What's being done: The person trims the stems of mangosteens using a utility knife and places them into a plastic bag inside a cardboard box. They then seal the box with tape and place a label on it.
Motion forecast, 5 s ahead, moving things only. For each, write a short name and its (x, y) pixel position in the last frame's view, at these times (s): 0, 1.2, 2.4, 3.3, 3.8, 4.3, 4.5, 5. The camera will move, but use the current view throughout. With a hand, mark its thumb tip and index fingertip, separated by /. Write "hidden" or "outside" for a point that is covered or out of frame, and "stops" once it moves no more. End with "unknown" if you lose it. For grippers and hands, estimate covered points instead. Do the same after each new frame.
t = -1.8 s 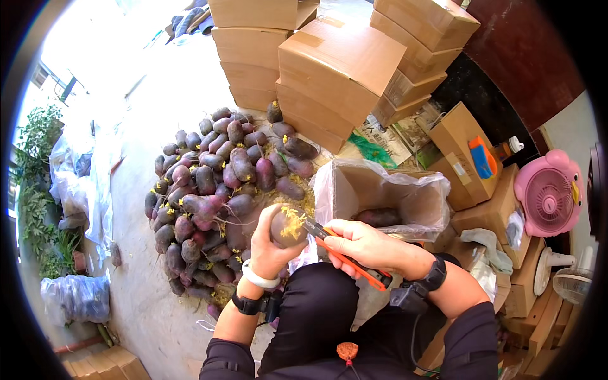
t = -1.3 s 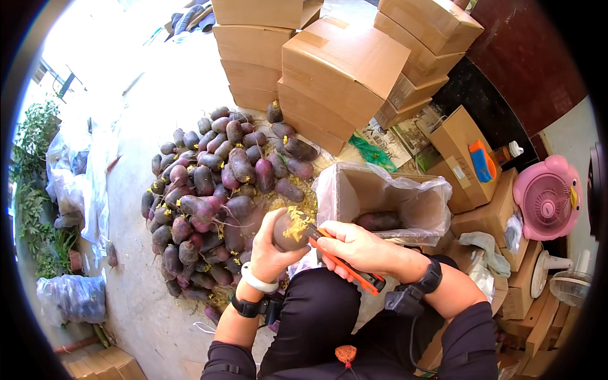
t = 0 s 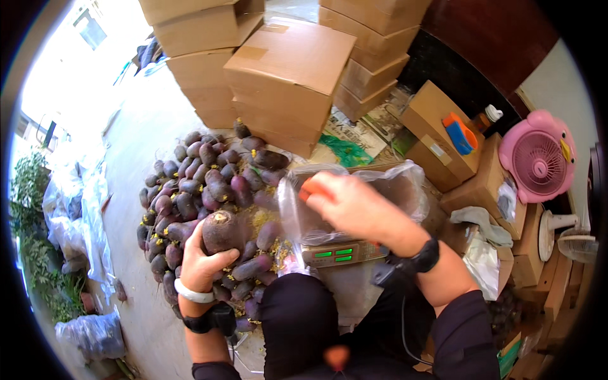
orange utility knife: (306, 193) (432, 194) (403, 186) (401, 193) (397, 198) (393, 201) (393, 203) (388, 204)
brownish purple radish: hidden hidden hidden (258, 220) (247, 237) (254, 250) (254, 249) (257, 245)
left hand: (238, 254)/(228, 215) (341, 193)/(345, 168) (266, 204)/(270, 194) (265, 229)/(247, 221) (253, 245)/(240, 237) (240, 257)/(247, 242) (243, 254)/(248, 237) (245, 257)/(255, 233)
right hand: (310, 196)/(313, 190) (421, 192)/(425, 182) (391, 192)/(395, 181) (389, 198)/(393, 187) (386, 202)/(389, 192) (382, 207)/(385, 195) (382, 208)/(385, 196) (378, 211)/(380, 200)

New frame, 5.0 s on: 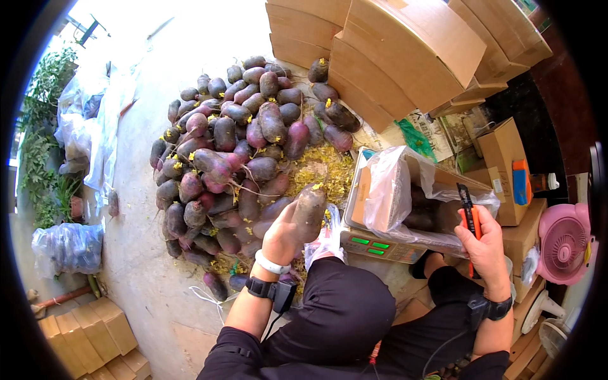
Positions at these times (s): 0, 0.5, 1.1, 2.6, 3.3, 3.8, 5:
orange utility knife: (470, 226) (408, 229) (382, 251) (365, 245) (495, 222) (481, 229) (482, 231)
brownish purple radish: (310, 212) (306, 204) (310, 220) (305, 214) (437, 208) hidden hidden
left hand: (291, 222)/(310, 197) (297, 212)/(306, 186) (324, 244)/(310, 195) (314, 226)/(297, 193) (431, 237)/(430, 184) (383, 220)/(387, 215) (416, 218)/(415, 211)
right hand: (458, 229)/(463, 218) (393, 237)/(398, 223) (366, 234)/(368, 248) (345, 204)/(341, 220) (489, 216)/(493, 210) (474, 230)/(481, 219) (472, 230)/(478, 220)

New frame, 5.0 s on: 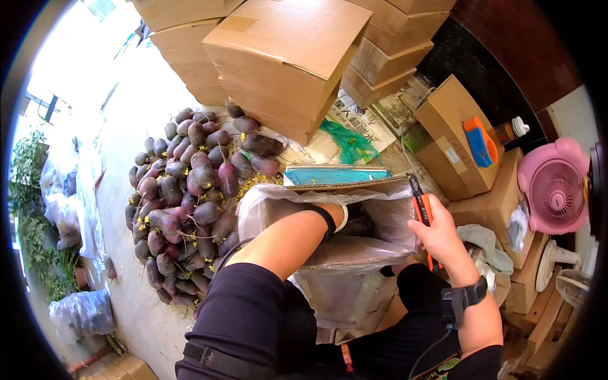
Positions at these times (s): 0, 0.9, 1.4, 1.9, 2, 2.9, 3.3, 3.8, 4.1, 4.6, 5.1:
orange utility knife: (424, 220) (456, 215) (443, 213) (341, 234) (307, 250) (269, 273) (260, 278) (256, 270) (315, 243) (415, 218) (422, 228)
reddish purple radish with a long root: (228, 179) (228, 179) (232, 179) (213, 213) (213, 226) (224, 241) (206, 237) (186, 235) (168, 234) hidden hidden
left hand: (356, 221)/(358, 213) (228, 188)/(216, 171) (236, 174)/(235, 169) (191, 209)/(210, 199) (186, 221)/(206, 210) (191, 235)/(214, 222) (179, 249)/(190, 221) (182, 244)/(159, 230) (166, 249)/(141, 211) (325, 236)/(336, 220) (352, 208)/(353, 203)
right hand: (411, 224)/(417, 210) (443, 210)/(448, 201) (431, 208)/(435, 200) (336, 242)/(334, 231) (297, 258)/(297, 250) (249, 271)/(256, 275) (237, 253)/(240, 266) (230, 237)/(229, 251) (296, 227)/(294, 221) (411, 202)/(404, 197) (421, 211)/(415, 203)

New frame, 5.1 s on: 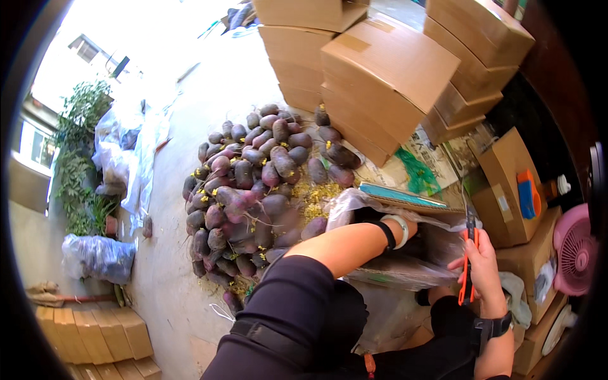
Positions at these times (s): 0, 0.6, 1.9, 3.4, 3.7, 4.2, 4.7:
orange utility knife: (468, 255) (464, 244) (335, 253) (324, 252) (321, 251) (328, 232) (446, 232)
large purple radish with a thin root: (236, 206) (236, 206) (269, 230) (279, 231) (280, 231) (241, 218) (364, 222)
left hand: (407, 232)/(408, 228) (401, 217)/(407, 198) (249, 214)/(271, 210) (255, 217)/(279, 210) (255, 218)/(279, 209) (232, 215)/(219, 207) (356, 254)/(364, 177)
right hand: (470, 239)/(466, 233) (462, 226)/(457, 222) (325, 260)/(323, 253) (309, 254)/(308, 249) (306, 252)/(303, 249) (320, 236)/(322, 223) (443, 226)/(439, 217)

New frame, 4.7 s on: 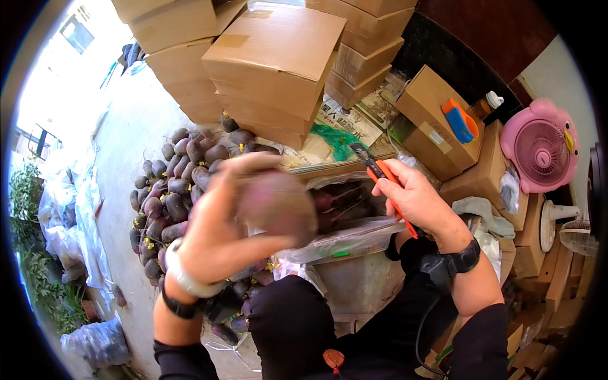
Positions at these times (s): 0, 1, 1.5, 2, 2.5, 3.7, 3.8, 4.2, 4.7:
orange utility knife: (384, 185) (409, 191) (401, 187) (398, 188) (392, 193) (378, 203) (376, 205) (371, 201) (300, 233)
large purple radish with a thin root: (276, 208) (363, 202) hidden hidden hidden hidden hidden hidden hidden
dark oblong radish with a yellow sprout: hidden hidden hidden hidden hidden hidden hidden (224, 261) (207, 253)
cardboard box lined with a plastic bag: (334, 209) (331, 210) (345, 202) (338, 205) (331, 205) (338, 208) stops
left hand: (288, 242)/(267, 163) (350, 227)/(343, 220) (330, 214)/(333, 190) (226, 314)/(222, 309) (205, 297)/(203, 294) (218, 268)/(221, 254) (217, 263)/(222, 251) (223, 271)/(221, 250) (223, 272)/(209, 245)
right hand: (377, 181)/(371, 174) (403, 185)/(396, 179) (391, 176)/(385, 170) (390, 176)/(383, 170) (382, 178)/(377, 172) (369, 199)/(364, 186) (370, 200)/(364, 185) (366, 196)/(360, 182) (299, 243)/(293, 235)

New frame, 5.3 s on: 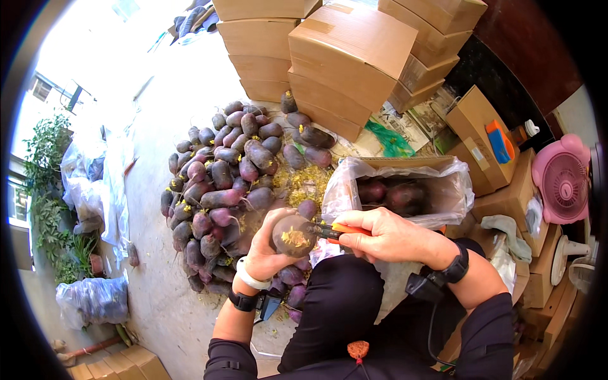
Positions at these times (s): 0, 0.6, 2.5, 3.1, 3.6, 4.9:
orange utility knife: (347, 233) (347, 234) (466, 183) (474, 195) (469, 197) (445, 187)
dark oblong radish with a yellow sprout: (293, 236) (294, 231) (414, 190) (414, 195) (412, 188) (406, 184)
left hand: (306, 257)/(293, 212) (303, 257)/(296, 211) (398, 214)/(392, 179) (401, 214)/(390, 187) (398, 207)/(394, 181) (281, 254)/(281, 256)
right hand: (339, 239)/(336, 239) (339, 238)/(335, 244) (465, 163)/(455, 163) (472, 179)/(464, 179) (468, 179)/(459, 181) (441, 172)/(433, 168)

